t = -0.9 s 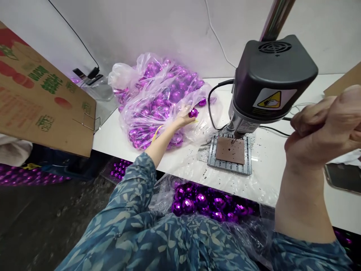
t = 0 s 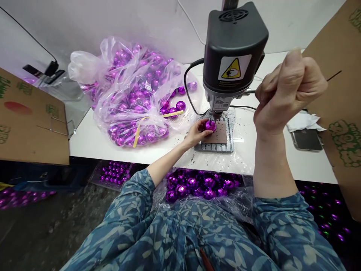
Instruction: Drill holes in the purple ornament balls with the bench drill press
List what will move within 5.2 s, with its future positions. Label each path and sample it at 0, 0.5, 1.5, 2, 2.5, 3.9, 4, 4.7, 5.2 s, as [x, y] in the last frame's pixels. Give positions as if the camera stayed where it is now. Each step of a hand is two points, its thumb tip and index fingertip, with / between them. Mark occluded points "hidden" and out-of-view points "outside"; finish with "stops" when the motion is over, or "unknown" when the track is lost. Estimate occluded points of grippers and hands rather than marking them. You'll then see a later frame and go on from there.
purple ornament ball: [180, 106] [180, 106] [180, 106] [180, 106] [180, 106] [207, 126] [210, 126] [214, 129] [214, 128]
left hand: [213, 131]/[209, 120] [217, 136]/[214, 124] [218, 136]/[211, 125] [216, 138]/[210, 127] [200, 202]/[205, 190] [209, 128]/[203, 121] [212, 129]/[206, 121] [217, 136]/[212, 124] [217, 136]/[212, 124]
right hand: [300, 52]/[275, 91] [298, 52]/[276, 89] [266, 106]/[257, 114] [290, 55]/[271, 92] unknown

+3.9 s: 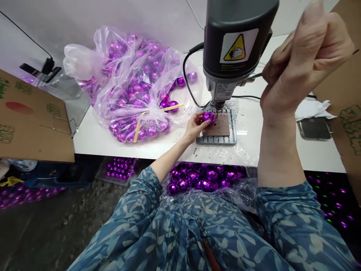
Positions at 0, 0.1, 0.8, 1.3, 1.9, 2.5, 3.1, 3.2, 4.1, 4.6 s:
drill press feed lever: [257, 76] [257, 75] [256, 77] [255, 82] [254, 85] [256, 75] [257, 73] [257, 73] [257, 74] [256, 76]
purple ornament ball: [209, 118] [212, 118] [216, 120] [217, 120] [216, 121] hidden hidden hidden hidden hidden
purple ornament ball: [173, 106] [173, 106] [173, 106] [173, 106] [173, 106] [173, 106] [175, 103] [179, 100] [212, 117] [217, 121]
left hand: [211, 120]/[205, 113] [214, 122]/[208, 113] [219, 128]/[214, 116] [219, 128]/[214, 116] [219, 128]/[214, 116] [212, 195]/[216, 177] [180, 104]/[178, 100] [182, 102]/[181, 97] [215, 122]/[209, 112] [219, 128]/[215, 116]
right hand: [321, 6]/[283, 59] [319, 7]/[282, 60] [312, 25]/[288, 72] [283, 75]/[279, 102] [272, 86]/[264, 107] [296, 10]/[291, 58] outside/[289, 58] [317, 2]/[283, 55] [318, 8]/[284, 59] [310, 25]/[281, 72]

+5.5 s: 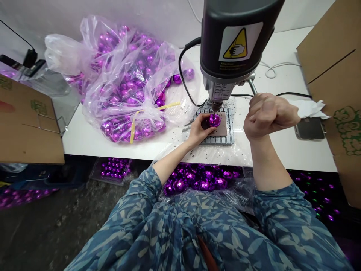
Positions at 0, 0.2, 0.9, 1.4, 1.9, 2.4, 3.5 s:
drill press feed lever: [253, 88] [257, 81] [258, 75] [259, 70] [260, 71] [259, 74] [260, 76]
purple ornament ball: hidden hidden hidden hidden [174, 100] [194, 115] [212, 120]
left hand: [217, 128]/[211, 116] [217, 127]/[211, 116] [198, 156]/[198, 150] [170, 100]/[166, 92] [173, 96]/[174, 97] [194, 113]/[193, 110] [215, 124]/[209, 113]
right hand: [265, 100]/[263, 115] [293, 62]/[277, 98] unknown

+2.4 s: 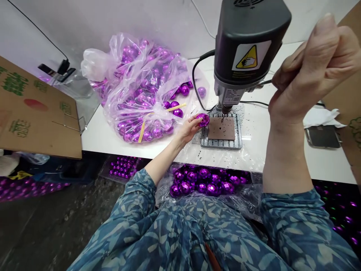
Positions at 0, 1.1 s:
purple ornament ball: [203, 120] [220, 124]
left hand: [203, 118]/[203, 115] [223, 128]/[218, 118]
right hand: [336, 17]/[295, 68] [338, 25]/[294, 73]

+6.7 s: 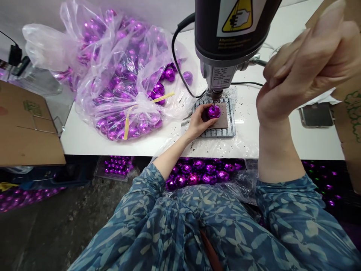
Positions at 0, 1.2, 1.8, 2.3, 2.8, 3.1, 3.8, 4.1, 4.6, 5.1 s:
drill press feed lever: [261, 62] hidden hidden hidden [265, 50] [266, 52] [268, 51] [267, 52] [267, 51] [261, 60]
purple ornament ball: [214, 112] [203, 138] [217, 167] stops
purple ornament ball: hidden hidden hidden [162, 88] [185, 111] [199, 113] [213, 111] [209, 108] [214, 112] [214, 112]
left hand: [218, 119]/[212, 106] [208, 146]/[204, 132] [185, 135]/[189, 126] [172, 92]/[168, 87] [180, 100]/[187, 102] [201, 113]/[196, 105] [216, 118]/[211, 105] [212, 113]/[210, 100] [217, 119]/[213, 104] [217, 119]/[211, 107]

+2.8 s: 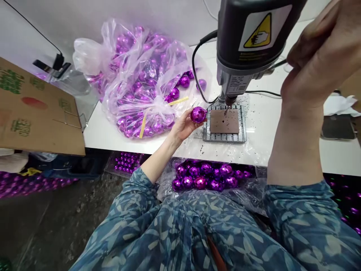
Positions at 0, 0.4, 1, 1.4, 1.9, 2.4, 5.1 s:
drill press feed lever: [281, 63] [282, 65] [284, 65] [283, 66] [283, 65] [277, 72] [283, 59]
purple ornament ball: [198, 115] [211, 118] [225, 117] [221, 114] [225, 118] [226, 118] hidden
purple ornament ball: [174, 94] [174, 94] [174, 94] [174, 94] [174, 94] [174, 94] [200, 108]
left hand: [194, 105]/[200, 108] [214, 118]/[209, 110] [228, 124]/[223, 111] [223, 119]/[222, 107] [228, 125]/[225, 111] [228, 126]/[223, 113] [196, 102]/[198, 104]
right hand: outside/[323, 41] outside/[337, 30] unknown

